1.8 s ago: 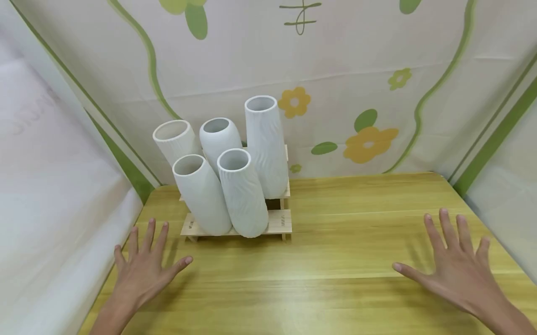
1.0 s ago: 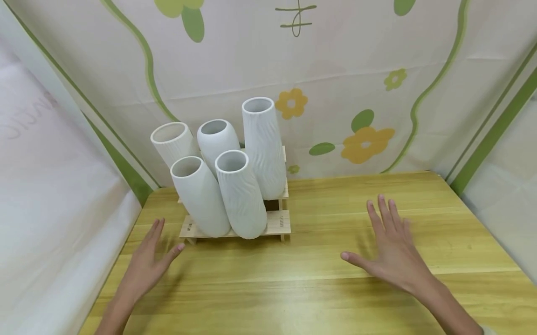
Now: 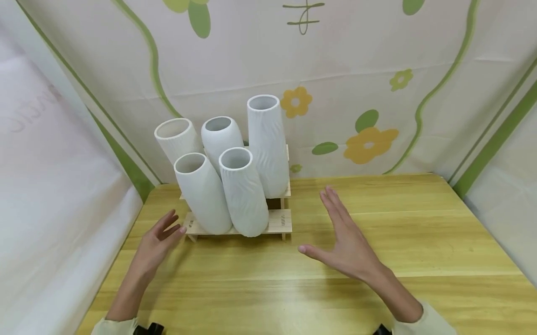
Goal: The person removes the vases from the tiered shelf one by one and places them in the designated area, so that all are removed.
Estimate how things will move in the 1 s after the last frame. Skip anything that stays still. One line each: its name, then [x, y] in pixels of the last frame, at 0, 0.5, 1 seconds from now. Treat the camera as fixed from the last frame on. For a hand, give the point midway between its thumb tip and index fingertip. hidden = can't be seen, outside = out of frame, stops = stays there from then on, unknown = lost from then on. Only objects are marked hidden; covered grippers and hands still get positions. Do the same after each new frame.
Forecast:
right hand: [312, 220] [291, 221] [280, 216]

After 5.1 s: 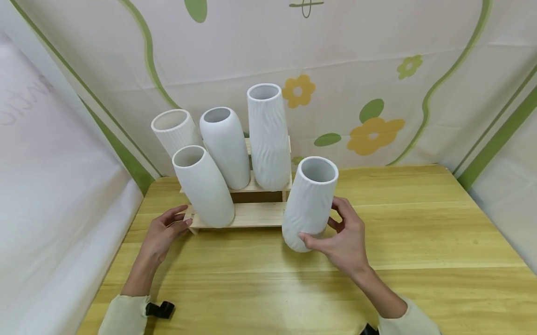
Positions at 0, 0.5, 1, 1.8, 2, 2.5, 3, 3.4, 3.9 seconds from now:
short white wavy-textured vase: [309, 204] [323, 193] [323, 176] [315, 158] [314, 157] [309, 154] stops
right hand: [310, 218] [325, 205] [325, 185] [316, 164] [315, 162] [310, 159] [308, 159] [311, 160] [313, 171]

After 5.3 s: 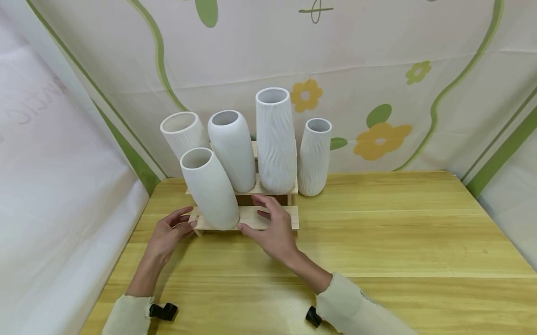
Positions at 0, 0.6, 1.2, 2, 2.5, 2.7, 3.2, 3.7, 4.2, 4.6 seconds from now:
smooth white barrel-shaped vase: [210, 189] [210, 189] [209, 188] [214, 192] [227, 199] [232, 202] [247, 205] [263, 208] [287, 208] [304, 204]
right hand: [243, 212] [226, 207] [216, 204] [221, 208] [234, 215] [238, 217] [252, 221] [265, 225] [288, 225] [306, 221]

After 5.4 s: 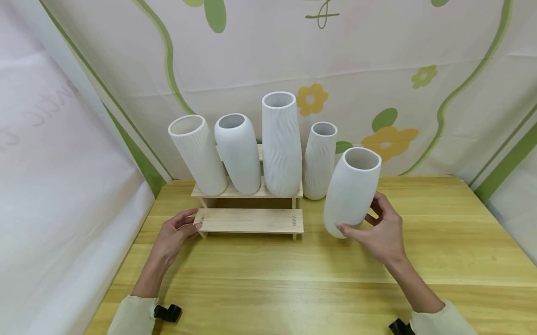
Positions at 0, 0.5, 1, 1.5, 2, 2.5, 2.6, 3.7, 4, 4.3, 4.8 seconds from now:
smooth white barrel-shaped vase: [352, 193] [363, 186] [366, 179] [364, 174] [362, 167] [361, 160] [361, 158] [357, 161] stops
right hand: [352, 210] [362, 203] [364, 196] [362, 189] [360, 180] [359, 171] stops

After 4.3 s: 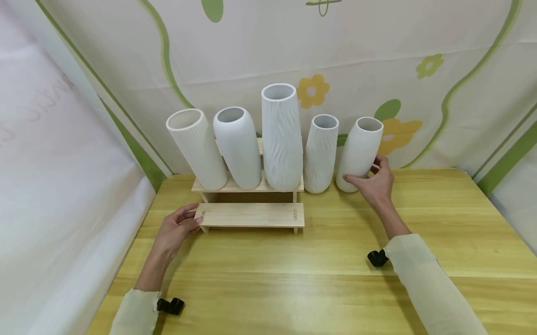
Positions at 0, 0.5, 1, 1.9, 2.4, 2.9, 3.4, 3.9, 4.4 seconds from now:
right hand: [359, 163] [359, 164] [363, 168] [329, 170] [305, 167] [290, 161] [285, 155] stops

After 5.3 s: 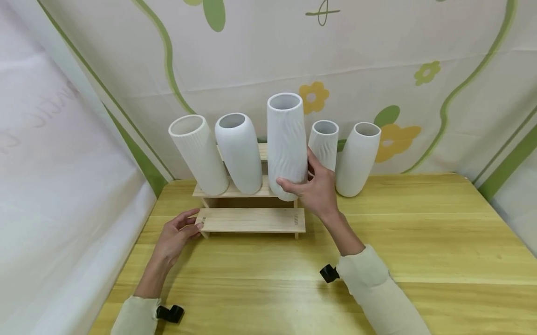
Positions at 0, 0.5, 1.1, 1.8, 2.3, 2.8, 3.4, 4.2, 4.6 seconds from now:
tall white wavy-textured vase: [287, 146] [294, 150] [301, 153] [313, 156] [331, 157] [351, 162] [375, 165] [395, 165] [405, 164]
right hand: [288, 161] [293, 166] [300, 170] [310, 175] [326, 176] [347, 181] [371, 181] [391, 181] [402, 179]

